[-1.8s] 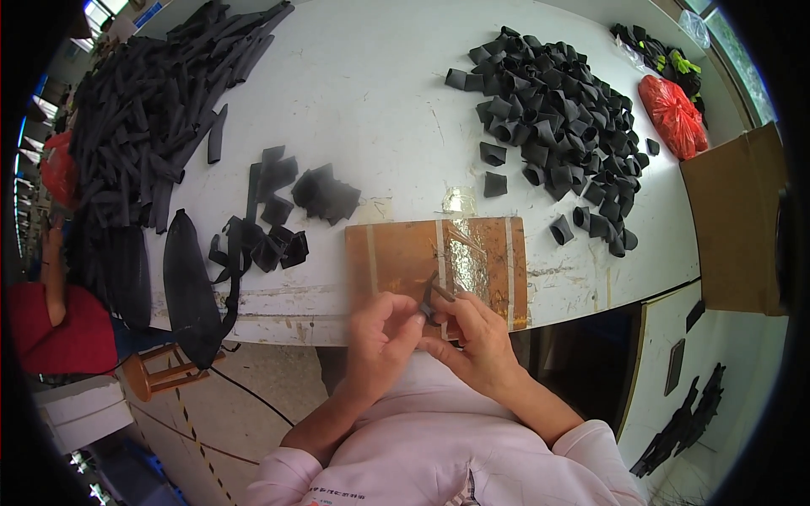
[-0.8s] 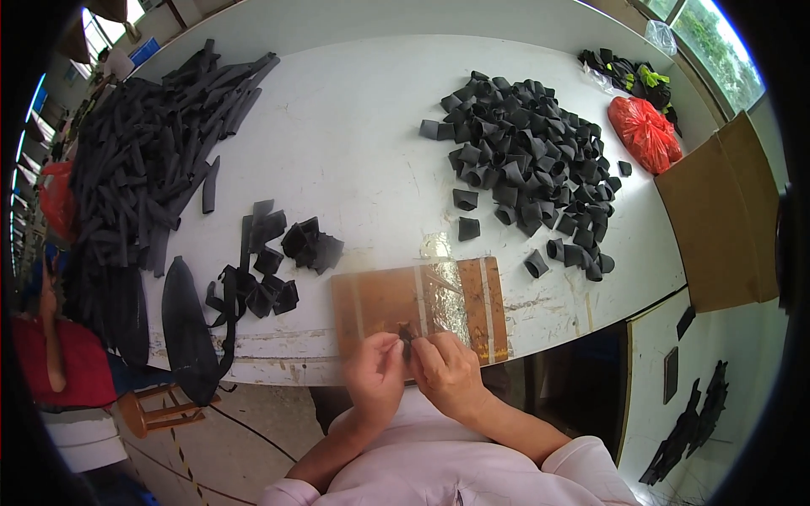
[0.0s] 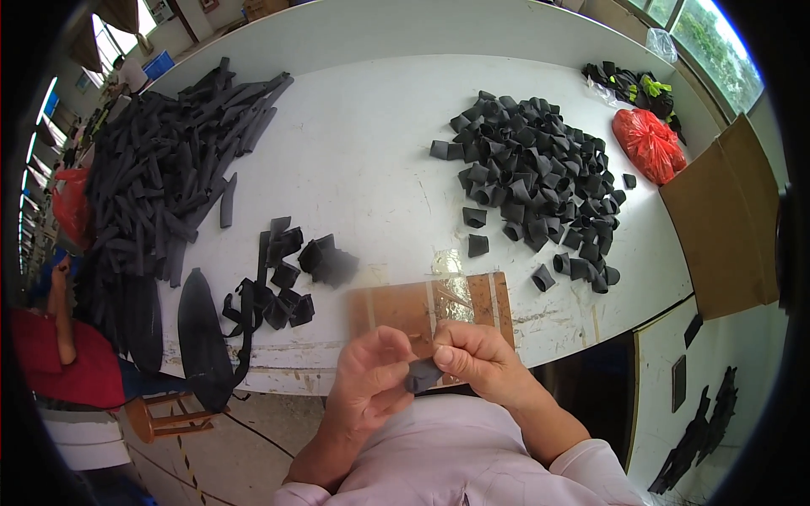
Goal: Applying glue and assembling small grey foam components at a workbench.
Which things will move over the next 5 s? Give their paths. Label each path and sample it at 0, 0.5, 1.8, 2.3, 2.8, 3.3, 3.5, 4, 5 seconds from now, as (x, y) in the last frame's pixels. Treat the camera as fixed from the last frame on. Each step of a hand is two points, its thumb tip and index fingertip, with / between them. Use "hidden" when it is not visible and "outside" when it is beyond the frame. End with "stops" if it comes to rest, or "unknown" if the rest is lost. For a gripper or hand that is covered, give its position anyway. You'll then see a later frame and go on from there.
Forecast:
small dark grey foam sleeve: (424, 373) (426, 350) (417, 349) (406, 353) (420, 344) (421, 343) (421, 346) (459, 353) (438, 373)
left hand: (403, 363)/(398, 347) (419, 342)/(408, 306) (388, 349)/(383, 345) (382, 349)/(378, 350) (425, 349)/(418, 332) (423, 344)/(416, 339) (421, 343)/(417, 340) (443, 386)/(428, 361) (424, 378)/(419, 373)
right hand: (436, 354)/(436, 370) (440, 332)/(440, 323) (437, 363)/(441, 335) (427, 364)/(428, 336) (438, 353)/(441, 337) (435, 353)/(431, 336) (430, 353)/(429, 339) (473, 357)/(472, 371) (460, 381)/(456, 373)

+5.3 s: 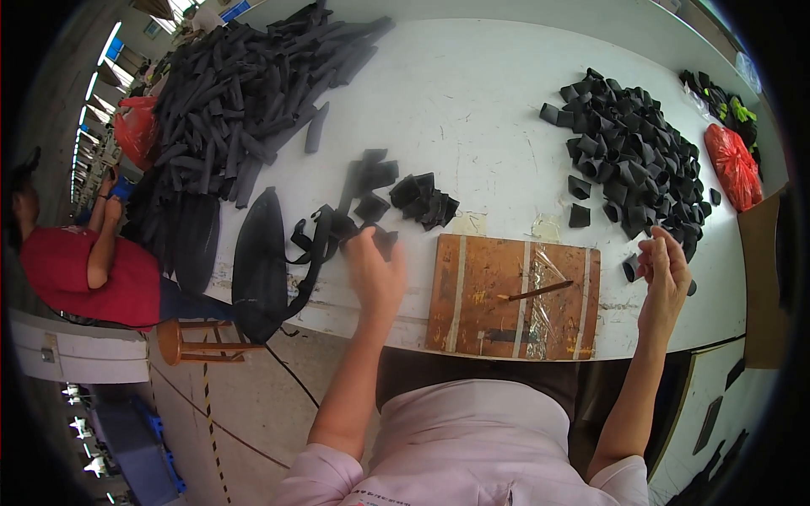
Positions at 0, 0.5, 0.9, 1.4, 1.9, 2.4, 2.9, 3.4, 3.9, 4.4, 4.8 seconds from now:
small dark grey foam sleeve: hidden (444, 290) (480, 334) (496, 345) (493, 350) (493, 350) (511, 336) (540, 333) (546, 293) (531, 287) (530, 279)
left hand: (391, 246)/(377, 233) (428, 289)/(430, 282) (450, 322)/(463, 315) (483, 355)/(483, 350) (480, 365)/(480, 359) (480, 359)/(479, 355) (495, 338)/(496, 325) (511, 312)/(526, 288) (543, 275)/(540, 234) (493, 278)/(504, 274) (531, 287)/(532, 285)
right hand: (654, 243)/(645, 236) (489, 343)/(490, 335) (492, 341)/(489, 337) (516, 357)/(508, 348) (514, 362)/(506, 355) (513, 350)/(524, 334) (516, 335)/(517, 332) (572, 291)/(554, 314) (560, 285)/(561, 270) (545, 292)/(554, 285) (549, 295)/(554, 294)

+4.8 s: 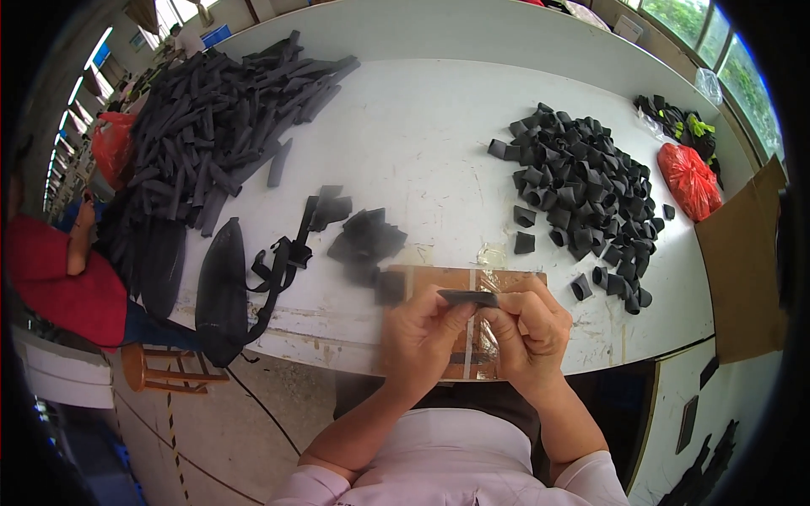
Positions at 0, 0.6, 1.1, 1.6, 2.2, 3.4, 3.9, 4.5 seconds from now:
small dark grey foam sleeve: (390, 287) (394, 285) (459, 356) (452, 342) (453, 351) (473, 309) (481, 308) (460, 291)
left hand: (469, 306)/(471, 304) (388, 287)/(377, 284) (434, 354)/(439, 339) (447, 355)/(444, 353) (446, 354)/(445, 340) (462, 300)/(468, 277) (466, 294)/(472, 285) (436, 277)/(440, 279)
right hand: (485, 311)/(489, 310) (481, 330)/(469, 345) (460, 342)/(454, 343) (464, 350)/(479, 336) (467, 345)/(465, 345) (482, 277)/(473, 298) (478, 321)/(491, 291) (469, 319)/(490, 295)

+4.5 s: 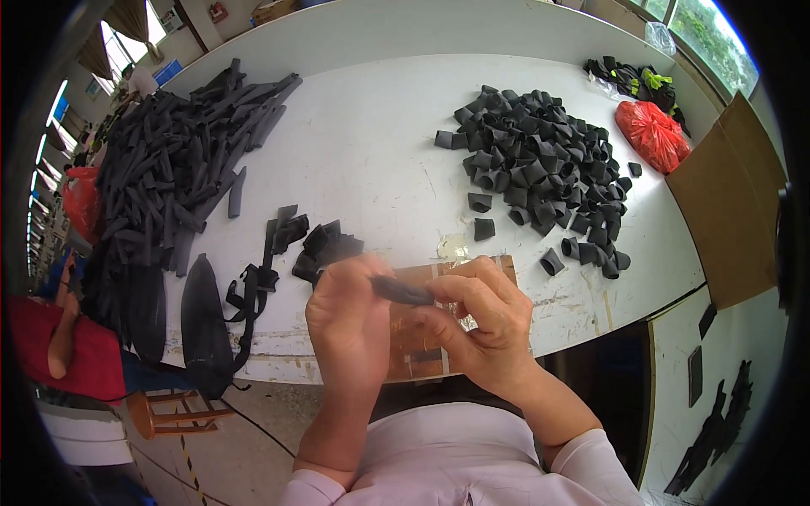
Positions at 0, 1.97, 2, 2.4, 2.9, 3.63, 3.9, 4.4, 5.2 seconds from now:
small dark grey foam sleeve: hidden (442, 348) (442, 349) (433, 329) (428, 344) (438, 308) (422, 303) (405, 307) hidden
left hand: (370, 283)/(377, 284) (412, 345)/(424, 335) (416, 345)/(425, 337) (427, 344)/(424, 341) (416, 346)/(414, 333) (406, 283)/(394, 246) (410, 298)/(413, 287) (385, 309)/(386, 304) (321, 240)/(314, 239)
right hand: (419, 318)/(433, 292) (449, 334)/(431, 334) (449, 336)/(431, 336) (435, 346)/(442, 336) (444, 336)/(444, 343) (440, 281)/(443, 279) (421, 327)/(437, 283) (432, 310)/(432, 299) (439, 350)/(438, 351)

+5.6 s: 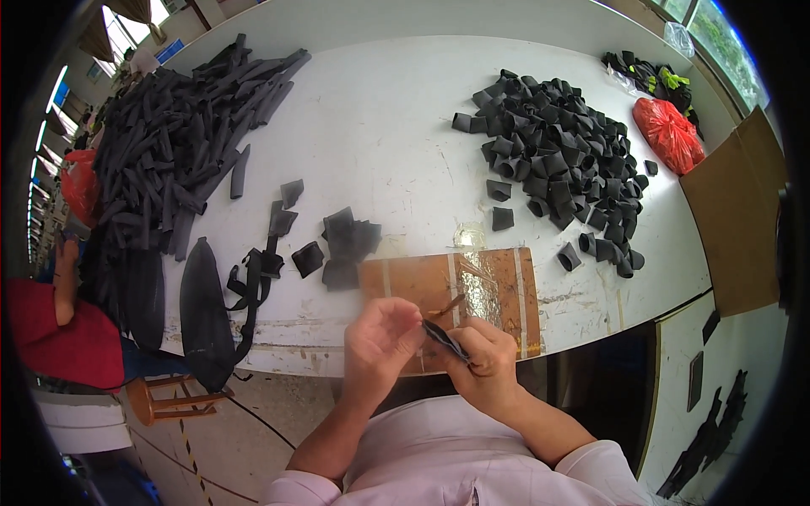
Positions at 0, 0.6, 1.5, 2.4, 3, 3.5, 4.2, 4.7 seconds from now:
small dark grey foam sleeve: (445, 342) (453, 341) (449, 321) (441, 299) (449, 297) hidden hidden hidden
small dark grey foam sleeve: (291, 192) (291, 192) (291, 192) (291, 192) (291, 192) (303, 193) (437, 377) (447, 394)
left hand: (423, 335)/(418, 320) (443, 345)/(440, 345) (411, 321)/(414, 286) (393, 290)/(409, 292) (445, 305)/(441, 304) (294, 192)/(284, 193) (421, 353)/(431, 349) (425, 382)/(432, 372)
right hand: (435, 357)/(445, 342) (448, 360)/(458, 336) (472, 280)/(457, 309) (461, 310)/(469, 294) (461, 309)/(469, 295) (507, 285)/(497, 300) (438, 346)/(444, 348) (441, 366)/(444, 368)

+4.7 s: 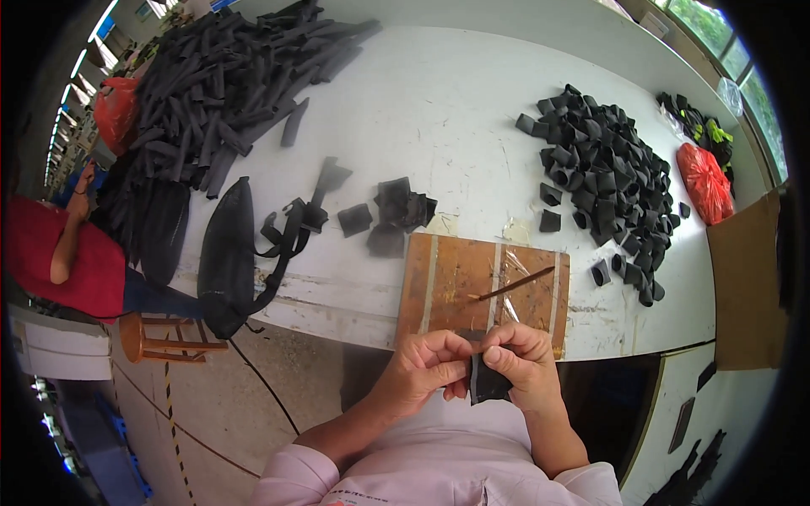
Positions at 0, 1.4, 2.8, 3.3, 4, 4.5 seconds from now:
small dark grey foam sleeve: (489, 378) (491, 340) (527, 272) (530, 280) (530, 287) (534, 287)
left hand: (466, 364)/(474, 356) (477, 344)/(477, 329) (477, 264)/(489, 254) (486, 264)/(496, 266) (498, 284)/(495, 281) (491, 283)/(491, 277)
right hand: (487, 350)/(487, 353) (493, 336)/(492, 335) (526, 293)/(540, 275) (519, 302)/(536, 282) (548, 280)/(535, 274) (569, 288)/(572, 278)

